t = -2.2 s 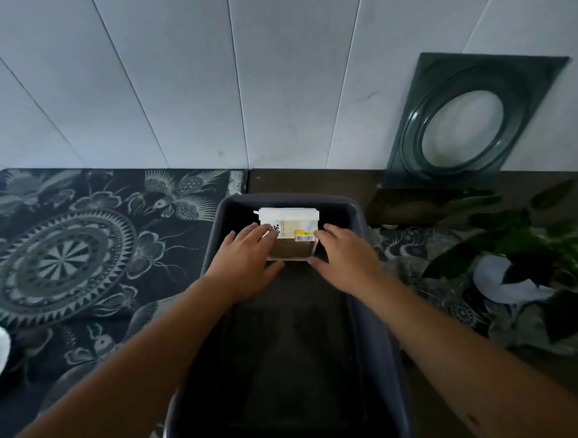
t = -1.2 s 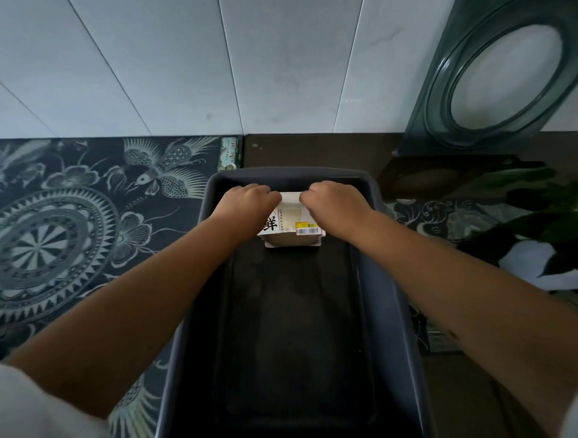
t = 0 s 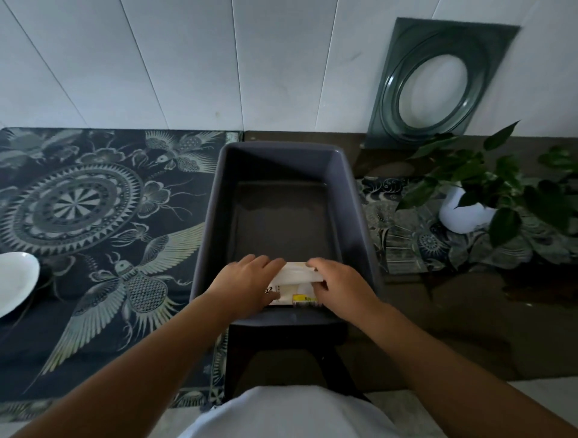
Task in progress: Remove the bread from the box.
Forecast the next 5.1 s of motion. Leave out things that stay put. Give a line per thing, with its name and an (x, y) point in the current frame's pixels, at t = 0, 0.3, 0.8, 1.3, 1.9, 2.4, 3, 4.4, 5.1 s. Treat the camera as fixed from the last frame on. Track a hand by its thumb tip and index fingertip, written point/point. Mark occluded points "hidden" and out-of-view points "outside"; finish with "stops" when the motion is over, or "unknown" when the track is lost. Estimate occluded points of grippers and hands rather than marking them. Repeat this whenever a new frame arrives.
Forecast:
white paper bread bag: (293, 285) (293, 287) (285, 287) (285, 286) (289, 278) (286, 250) (291, 265) (294, 268) (297, 255)
left hand: (280, 292)/(283, 257) (275, 282)/(276, 266) (258, 284)/(273, 263) (271, 275)/(272, 267) (271, 275)/(276, 272) (252, 288)/(266, 281) (255, 297)/(244, 282) (256, 295)/(264, 285) (249, 283)/(271, 277)
right hand: (313, 282)/(306, 264) (309, 274)/(306, 268) (300, 267)/(301, 265) (304, 276)/(300, 271) (298, 249)/(321, 266) (300, 208)/(307, 219) (304, 281)/(326, 272) (301, 288)/(306, 280) (265, 282)/(263, 270)

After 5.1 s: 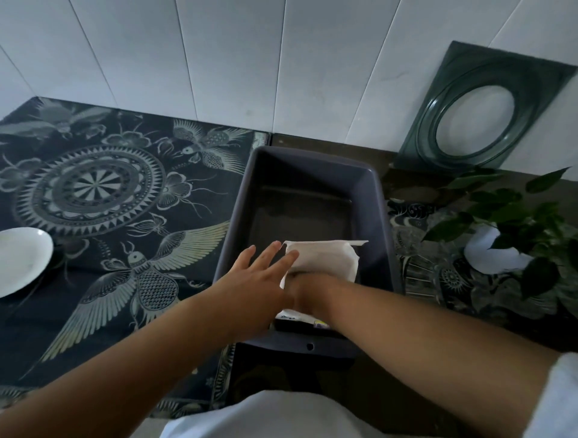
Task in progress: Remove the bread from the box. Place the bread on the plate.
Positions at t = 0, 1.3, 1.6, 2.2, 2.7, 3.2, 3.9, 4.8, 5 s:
white paper bread bag: (318, 275) (328, 304) (323, 308) (299, 269) stops
stack of brown bread slices: hidden (330, 283) (359, 248) (353, 237) (324, 302) (318, 335) outside hidden hidden
left hand: (273, 306)/(295, 302) (325, 307)/(317, 240) (341, 288)/(323, 212) (341, 232)/(334, 212) (318, 282)/(316, 276) (296, 311)/(298, 292) outside unknown
right hand: (284, 302)/(282, 287) (326, 278)/(324, 263) (344, 249)/(355, 224) (379, 186)/(370, 124) (340, 275)/(342, 264) (344, 284)/(325, 281) outside unknown

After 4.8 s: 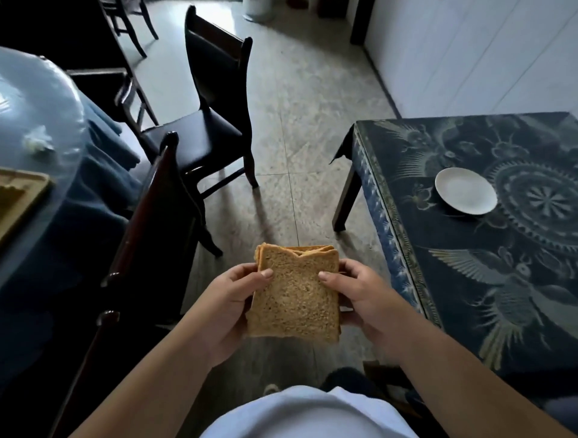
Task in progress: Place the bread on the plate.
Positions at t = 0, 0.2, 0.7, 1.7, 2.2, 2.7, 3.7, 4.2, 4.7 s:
stack of brown bread slices: (294, 293) (299, 245) (316, 138) (404, 135) (434, 154) (460, 160) (486, 181) stops
left hand: (273, 273)/(277, 270) (281, 226)/(281, 228) (302, 121)/(300, 132) (410, 116)/(414, 123) (441, 133)/(437, 146) (468, 144)/(466, 150) (490, 171)/(482, 178) (490, 169)/(485, 173) (477, 174)/(478, 172)
right hand: (317, 272)/(316, 268) (316, 228)/(314, 226) (327, 124)/(325, 126) (422, 146)/(424, 146) (452, 161)/(456, 163) (478, 165)/(481, 172) (492, 182)/(502, 186) (483, 180)/(496, 192) (482, 182)/(500, 194)

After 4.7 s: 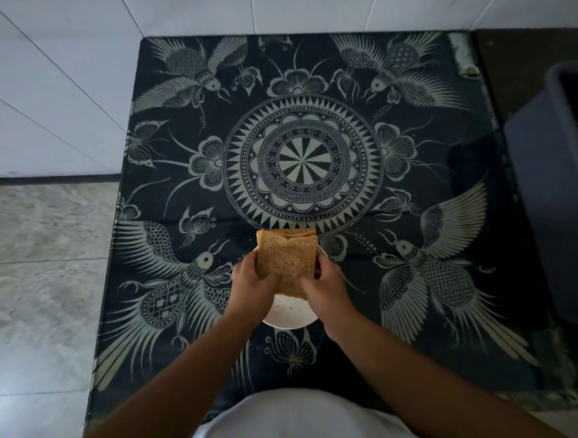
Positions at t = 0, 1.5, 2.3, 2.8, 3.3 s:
stack of brown bread slices: (286, 263) (287, 280) (289, 283) stops
left hand: (278, 273)/(261, 250) (282, 304)/(269, 280) (283, 316)/(263, 282) (277, 314)/(261, 285) (276, 287)/(271, 260)
right hand: (295, 271)/(309, 241) (295, 291)/(305, 274) (298, 305)/(306, 283) (302, 309)/(308, 288) (295, 288)/(307, 258)

